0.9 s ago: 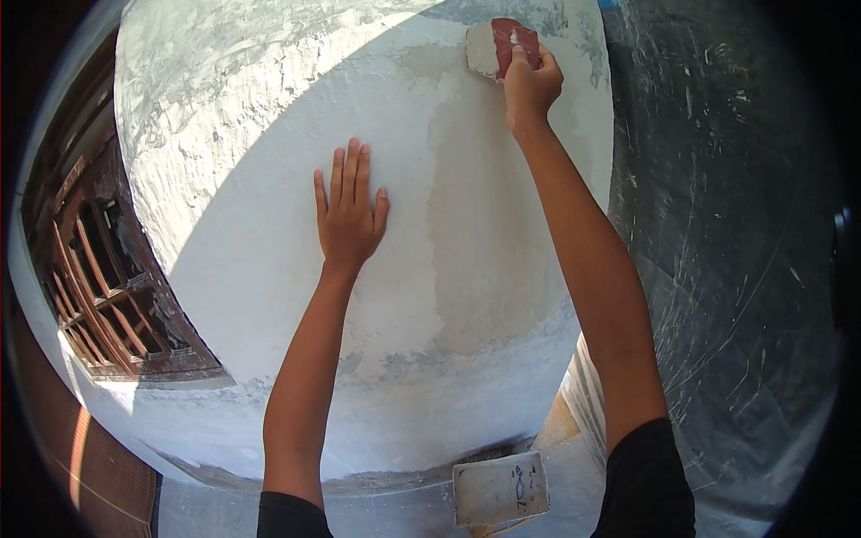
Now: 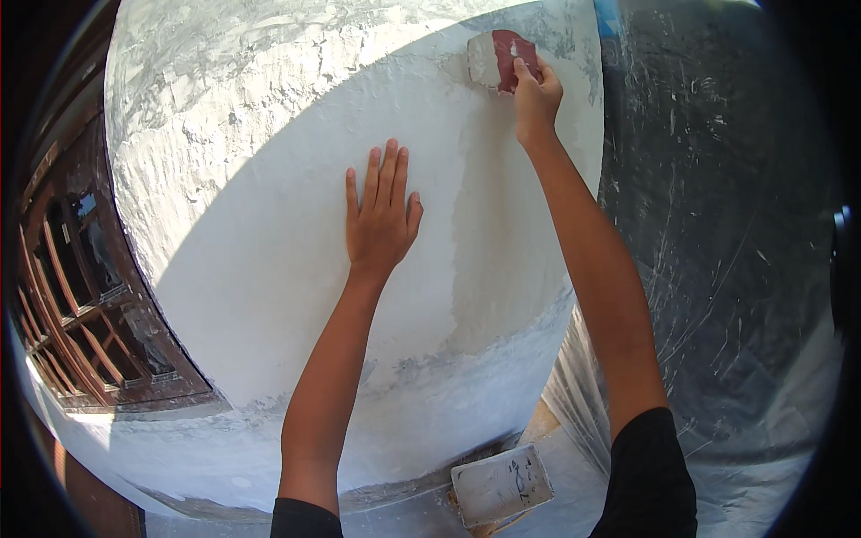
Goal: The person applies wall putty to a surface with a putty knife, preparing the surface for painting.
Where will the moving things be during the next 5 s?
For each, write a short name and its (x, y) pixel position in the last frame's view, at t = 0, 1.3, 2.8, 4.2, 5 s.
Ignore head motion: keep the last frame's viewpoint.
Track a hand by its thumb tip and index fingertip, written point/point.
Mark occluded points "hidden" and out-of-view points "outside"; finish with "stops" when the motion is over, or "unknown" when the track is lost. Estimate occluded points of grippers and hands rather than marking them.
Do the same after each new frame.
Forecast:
red putty knife: (502, 61) (565, 178) (489, 506) (474, 518) (477, 516)
left hand: (411, 194)/(405, 151) (421, 218)/(405, 177) (454, 532)/(453, 528) stops
right hand: (518, 62)/(519, 56) (582, 176)/(580, 168) (496, 503)/(493, 499) (482, 513)/(474, 511) (484, 510)/(476, 509)

